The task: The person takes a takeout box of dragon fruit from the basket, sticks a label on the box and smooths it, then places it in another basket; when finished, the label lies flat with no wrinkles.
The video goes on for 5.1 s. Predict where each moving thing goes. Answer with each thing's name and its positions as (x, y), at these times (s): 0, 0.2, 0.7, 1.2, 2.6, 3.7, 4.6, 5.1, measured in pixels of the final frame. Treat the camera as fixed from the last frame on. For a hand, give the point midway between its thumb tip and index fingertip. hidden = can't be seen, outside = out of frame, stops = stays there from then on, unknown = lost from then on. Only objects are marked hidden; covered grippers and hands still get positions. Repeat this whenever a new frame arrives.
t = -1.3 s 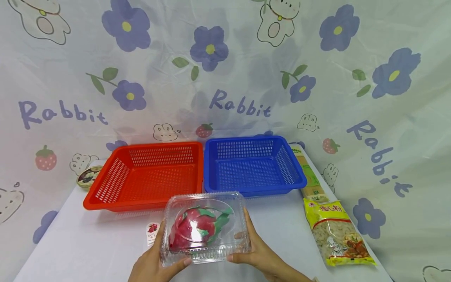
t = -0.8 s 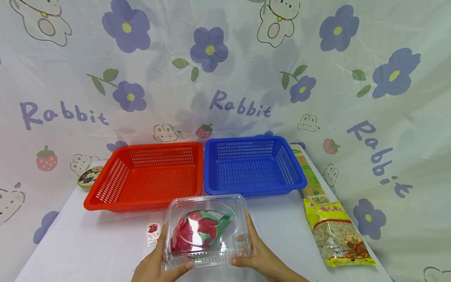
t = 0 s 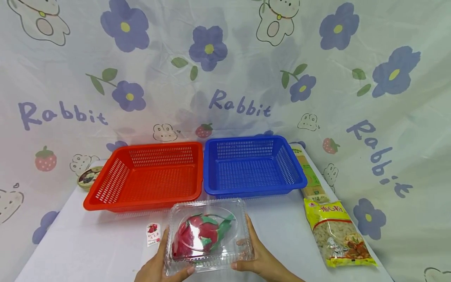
left hand: (173, 249) (175, 251) (175, 252) (176, 252) (180, 251) (148, 266) unknown

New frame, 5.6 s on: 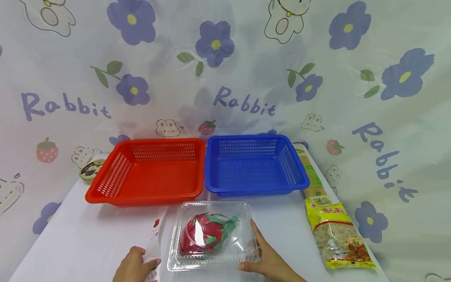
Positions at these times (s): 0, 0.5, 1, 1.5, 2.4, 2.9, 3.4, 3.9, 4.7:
white label backing strip: (152, 250) (152, 252) (153, 252) (149, 248) (161, 246) (192, 249) (214, 256) (219, 258) (221, 261)
dragon fruit label sticker: (154, 228) (153, 228) (153, 227) (147, 222) (163, 219) (196, 223) (219, 230) (225, 235) (227, 242)
right hand: (242, 240) (243, 242) (243, 243) (245, 240) (253, 222) (240, 230) (226, 239) (221, 240) (221, 243)

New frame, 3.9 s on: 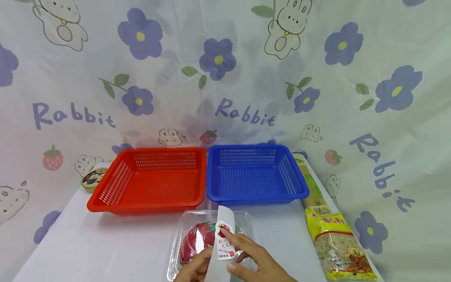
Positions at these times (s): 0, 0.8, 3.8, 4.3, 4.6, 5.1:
white label backing strip: (220, 265) (222, 268) (151, 253) (155, 251) (155, 248) hidden
dragon fruit label sticker: (225, 241) (228, 248) (233, 228) (228, 228) (226, 226) (218, 230)
left hand: (214, 272) (215, 275) (145, 262) (146, 258) (140, 249) (184, 239)
right hand: (221, 248) (221, 251) (232, 235) (226, 234) (220, 233) (212, 230)

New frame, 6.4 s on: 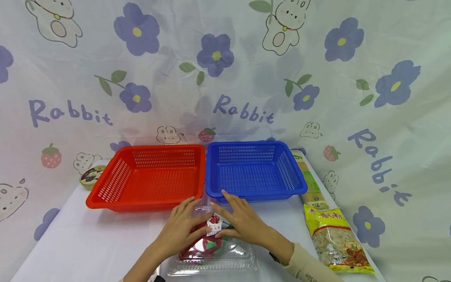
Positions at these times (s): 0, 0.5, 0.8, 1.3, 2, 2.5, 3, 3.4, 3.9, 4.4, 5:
left hand: (207, 224) (206, 224) (207, 224) (207, 227) (203, 225) (176, 226) (173, 233) (173, 239) (175, 246) (177, 247) (180, 251)
right hand: (209, 223) (210, 223) (211, 216) (209, 226) (212, 225) (230, 227) (238, 233) (241, 237) (243, 243) stops

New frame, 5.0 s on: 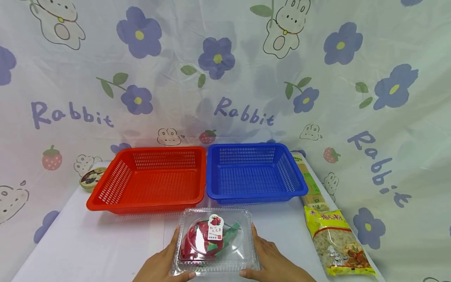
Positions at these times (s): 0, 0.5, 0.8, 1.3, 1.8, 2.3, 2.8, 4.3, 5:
clear plastic box with dragon fruit: (215, 241) (215, 240) (213, 239) (214, 237) (216, 238) (217, 238) (217, 237) (222, 228) (225, 222)
dragon fruit label sticker: (216, 227) (215, 225) (213, 224) (214, 222) (215, 223) (215, 223) (216, 221) (221, 212) (224, 206)
left hand: (181, 253) (181, 250) (180, 248) (180, 246) (180, 249) (180, 249) (182, 246) (187, 236) (192, 232)
right hand: (243, 248) (242, 247) (242, 244) (244, 242) (245, 242) (246, 242) (249, 236) (256, 222) (259, 216)

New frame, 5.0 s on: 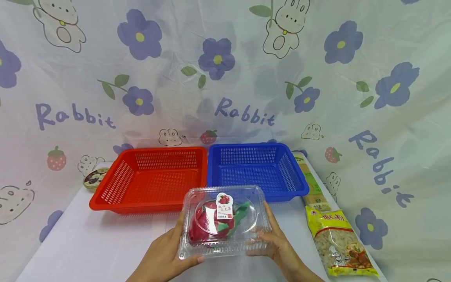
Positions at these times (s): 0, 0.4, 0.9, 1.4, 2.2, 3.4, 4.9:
clear plastic box with dragon fruit: (225, 222) (226, 218) (227, 215) (228, 211) (229, 205) (230, 198) (234, 186)
dragon fruit label sticker: (224, 206) (225, 203) (226, 200) (227, 196) (228, 191) (229, 184) (233, 173)
left hand: (192, 232) (192, 228) (193, 225) (193, 220) (195, 214) (196, 206) (201, 193)
right hand: (259, 216) (260, 213) (261, 210) (262, 206) (262, 201) (261, 194) (264, 184)

